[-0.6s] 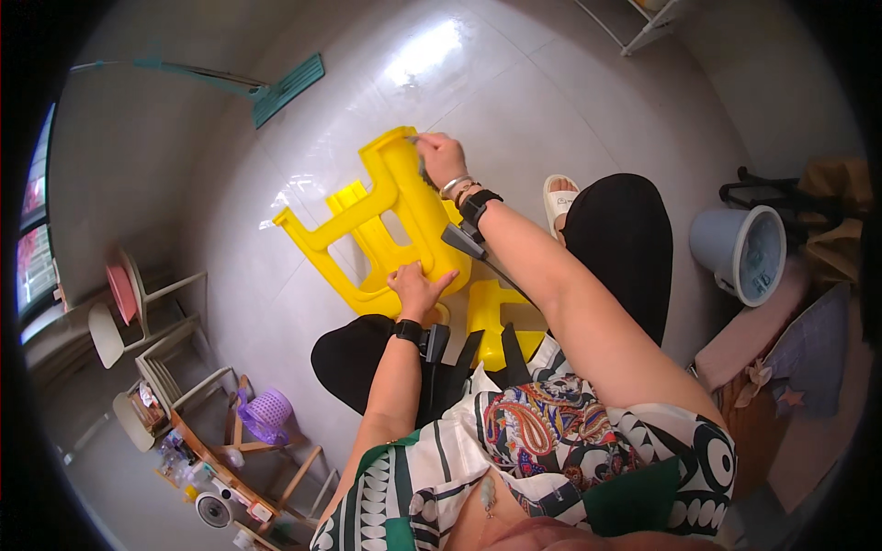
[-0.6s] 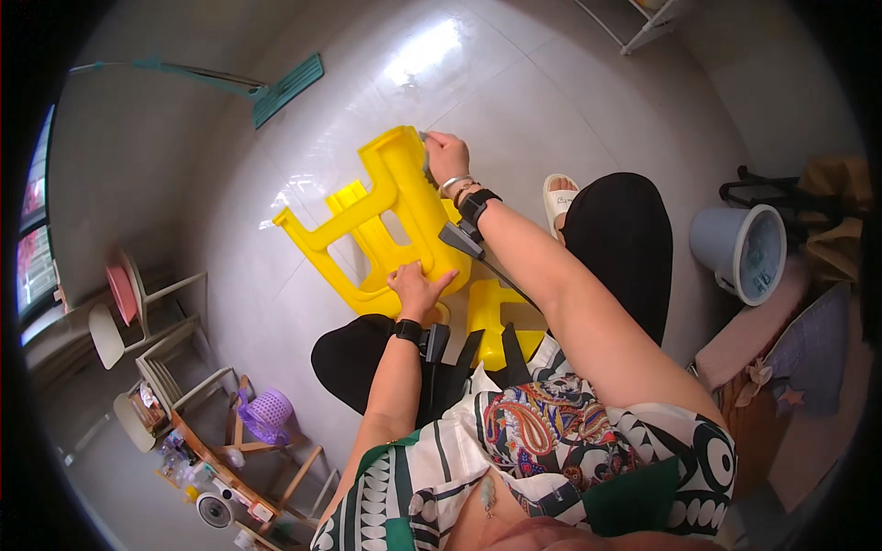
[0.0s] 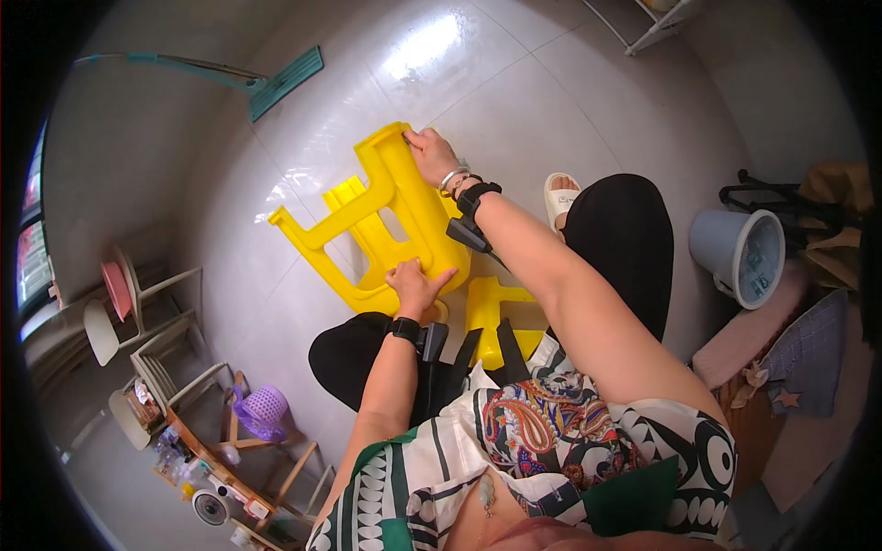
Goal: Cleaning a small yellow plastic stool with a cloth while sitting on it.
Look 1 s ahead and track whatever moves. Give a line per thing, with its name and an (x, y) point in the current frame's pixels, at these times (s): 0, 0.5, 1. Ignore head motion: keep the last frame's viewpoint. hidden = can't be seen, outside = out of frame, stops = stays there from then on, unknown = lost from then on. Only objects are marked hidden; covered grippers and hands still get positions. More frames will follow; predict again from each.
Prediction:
gray cleaning cloth: (419, 146) (430, 136) (456, 155)

